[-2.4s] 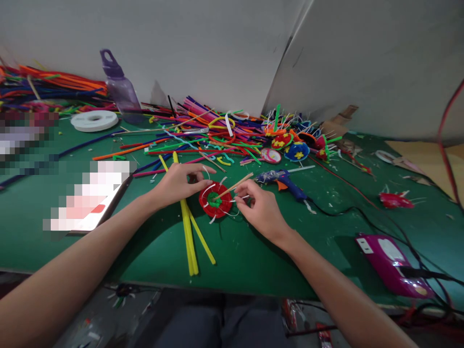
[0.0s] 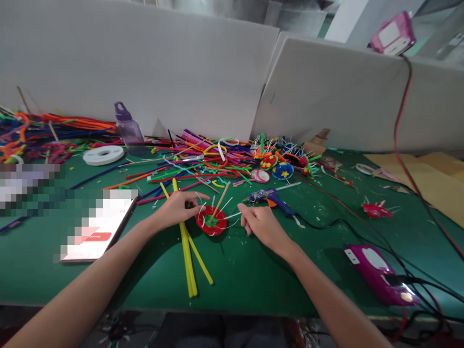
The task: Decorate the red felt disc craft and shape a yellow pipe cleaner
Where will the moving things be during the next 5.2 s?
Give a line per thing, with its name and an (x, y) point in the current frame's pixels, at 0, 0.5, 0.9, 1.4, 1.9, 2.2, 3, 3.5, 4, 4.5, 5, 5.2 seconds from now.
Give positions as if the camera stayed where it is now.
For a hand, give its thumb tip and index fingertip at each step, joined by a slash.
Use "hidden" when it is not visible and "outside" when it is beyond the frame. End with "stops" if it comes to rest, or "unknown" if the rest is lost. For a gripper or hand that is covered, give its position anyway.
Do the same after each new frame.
red disc craft with white strips and wooden stick: (212, 221) (209, 220) (213, 211) (219, 212) (219, 225) (218, 226) (217, 221) (215, 211) stops
left hand: (205, 208)/(199, 214) (207, 204)/(201, 210) (208, 198)/(207, 195) (212, 202)/(212, 196) (216, 211)/(216, 208) (214, 212)/(213, 214) (212, 208)/(210, 212) (210, 201)/(207, 205) stops
right hand: (239, 205)/(244, 229) (230, 222)/(237, 239) (230, 215)/(232, 233) (234, 209)/(236, 224) (233, 216)/(234, 229) (231, 218)/(235, 231) (247, 205)/(253, 217) (233, 227)/(234, 234) (249, 236)/(241, 239) (245, 238)/(245, 243) (245, 238)/(240, 234) (244, 237)/(242, 239)

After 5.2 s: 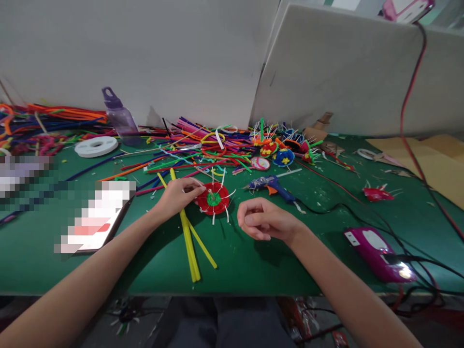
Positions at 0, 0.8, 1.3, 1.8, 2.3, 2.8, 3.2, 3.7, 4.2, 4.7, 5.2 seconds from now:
red disc craft with white strips and wooden stick: (214, 199) (214, 199) (213, 199) (213, 200) (216, 207) stops
left hand: (208, 188)/(205, 192) (207, 188)/(205, 192) (208, 188)/(205, 192) (208, 189)/(205, 193) (211, 195)/(207, 199) stops
right hand: (243, 222)/(242, 225) (243, 225)/(242, 225) (241, 222)/(241, 225) (247, 190)/(249, 199) (252, 185)/(259, 201) (236, 196)/(229, 199) (231, 201)/(225, 203) (236, 198)/(231, 205) (252, 193)/(249, 186) (251, 196)/(243, 186) (246, 198)/(239, 189)

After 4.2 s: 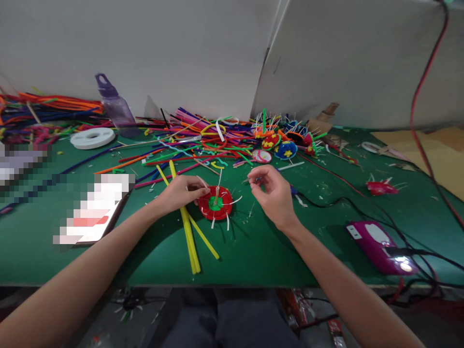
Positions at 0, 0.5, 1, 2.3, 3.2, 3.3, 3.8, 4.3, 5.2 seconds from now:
red disc craft with white strips and wooden stick: (215, 203) (216, 203) (216, 203) (216, 203) (211, 185) (211, 183) (218, 184) (226, 177) (221, 162)
left hand: (210, 190)/(208, 195) (210, 191)/(208, 194) (211, 190)/(208, 194) (211, 190)/(209, 195) (204, 177)/(204, 175) (203, 176)/(203, 173) (205, 180)/(208, 177) (209, 181)/(209, 175) (188, 167)/(203, 163)
right hand: (253, 185)/(250, 178) (252, 189)/(244, 178) (246, 191)/(239, 181) (244, 187)/(236, 180) (243, 184)/(240, 190) (233, 192)/(230, 203) (220, 209)/(210, 220) (227, 202)/(225, 206) (232, 189)/(230, 196)

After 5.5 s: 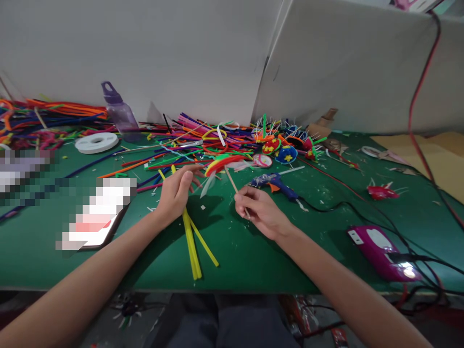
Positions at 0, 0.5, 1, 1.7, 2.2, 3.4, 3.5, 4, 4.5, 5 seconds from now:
red disc craft with white strips and wooden stick: (225, 165) (210, 175) (209, 178) (202, 182) (205, 183) (206, 185) (203, 187) (203, 188) (201, 190) (200, 191)
left hand: (190, 171)/(204, 168) (174, 155)/(206, 157) (181, 158)/(218, 166) (189, 160)/(219, 166) (192, 162)/(219, 168) (193, 162)/(216, 167) (194, 162)/(215, 168) (201, 168)/(219, 176) (199, 168)/(218, 175) (202, 170)/(219, 176)
right hand: (234, 196)/(239, 202) (223, 202)/(220, 211) (220, 204)/(212, 212) (219, 205)/(209, 209) (218, 208)/(210, 210) (220, 209)/(212, 211) (219, 211)/(209, 214) (218, 213)/(209, 217) stops

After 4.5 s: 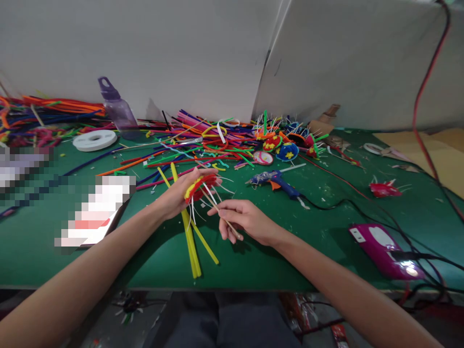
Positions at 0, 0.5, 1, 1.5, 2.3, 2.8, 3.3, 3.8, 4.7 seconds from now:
red disc craft with white strips and wooden stick: (201, 188) (199, 189) (202, 186) (204, 185) (202, 188) (209, 196) (210, 198) stops
left hand: (198, 165)/(218, 172) (202, 168)/(219, 174) (199, 163)/(219, 171) (204, 167)/(220, 173) (208, 175)/(220, 175) (209, 182)/(227, 182) (211, 184)/(229, 184) (213, 183)/(230, 190) (213, 182)/(229, 195)
right hand: (218, 212)/(208, 216) (218, 213)/(206, 217) (219, 210)/(207, 213) (219, 208)/(208, 212) (226, 197)/(224, 206) (229, 198)/(226, 205) (231, 199)/(229, 205) stops

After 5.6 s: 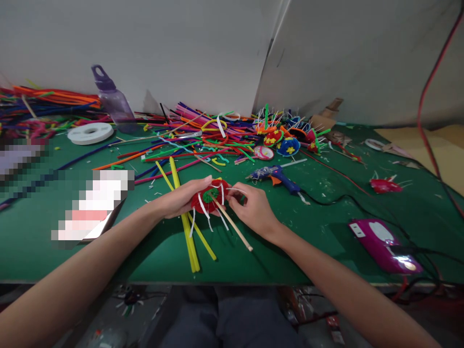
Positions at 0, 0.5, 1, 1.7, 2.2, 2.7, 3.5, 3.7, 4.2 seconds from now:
red disc craft with white strips and wooden stick: (210, 195) (210, 196) (211, 196) (208, 190) (202, 184) (211, 164) (197, 185) (197, 187) (200, 181)
left hand: (214, 176)/(229, 190) (215, 176)/(229, 192) (215, 175)/(231, 189) (212, 172)/(227, 179) (207, 165)/(221, 172) (198, 158)/(215, 157) stops
right hand: (231, 198)/(228, 202) (231, 199)/(230, 202) (232, 199)/(230, 202) (233, 190)/(234, 195) (236, 181)/(237, 206) (230, 194)/(228, 208) (229, 187)/(225, 207) (229, 187)/(228, 210) (230, 188)/(227, 202)

